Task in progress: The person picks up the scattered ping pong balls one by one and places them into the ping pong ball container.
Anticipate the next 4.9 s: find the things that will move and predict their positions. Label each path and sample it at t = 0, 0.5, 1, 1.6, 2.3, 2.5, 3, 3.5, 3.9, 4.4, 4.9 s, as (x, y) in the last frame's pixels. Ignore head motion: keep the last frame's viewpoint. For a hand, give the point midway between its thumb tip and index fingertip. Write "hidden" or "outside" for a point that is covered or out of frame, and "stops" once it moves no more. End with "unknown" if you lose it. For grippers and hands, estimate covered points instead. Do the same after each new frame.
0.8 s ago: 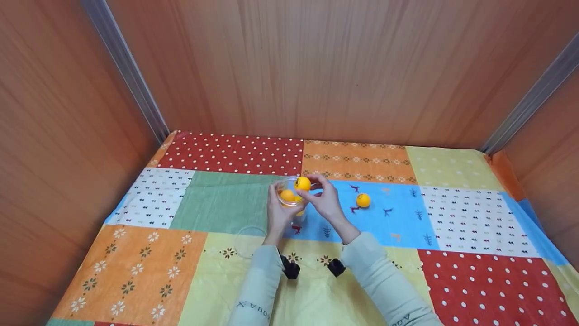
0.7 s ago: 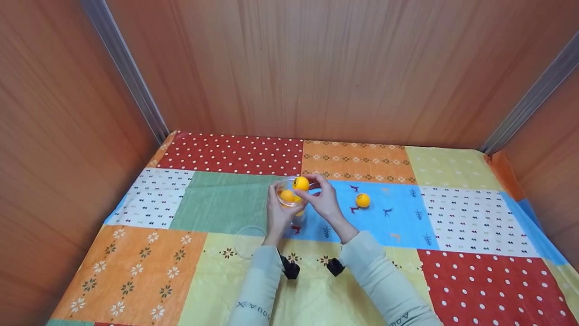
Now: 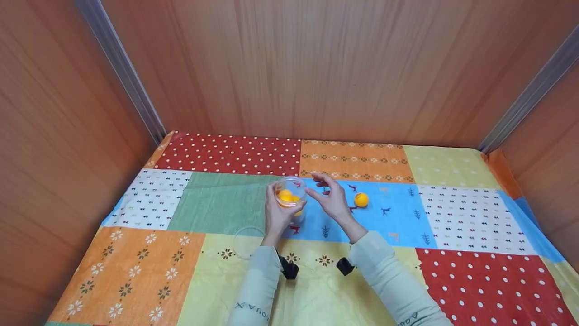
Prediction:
orange ping pong ball: (361, 199) (361, 199) (361, 199) (361, 199) (362, 199) (362, 199) (362, 200) (360, 199) (353, 197) (341, 191) (325, 186)
right hand: (305, 182) (323, 182) (340, 185) (351, 191) (354, 198) (355, 198) (356, 198) (354, 198) (348, 195) (335, 189) (320, 184)

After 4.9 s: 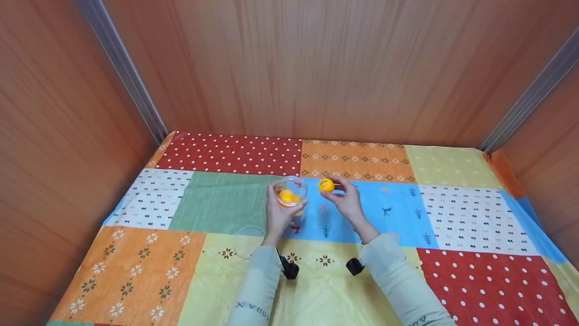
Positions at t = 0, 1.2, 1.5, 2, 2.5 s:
orange ping pong ball: (326, 186) (299, 181) (298, 192) stops
right hand: (320, 184) (294, 178) (296, 178) (312, 181) (336, 185)

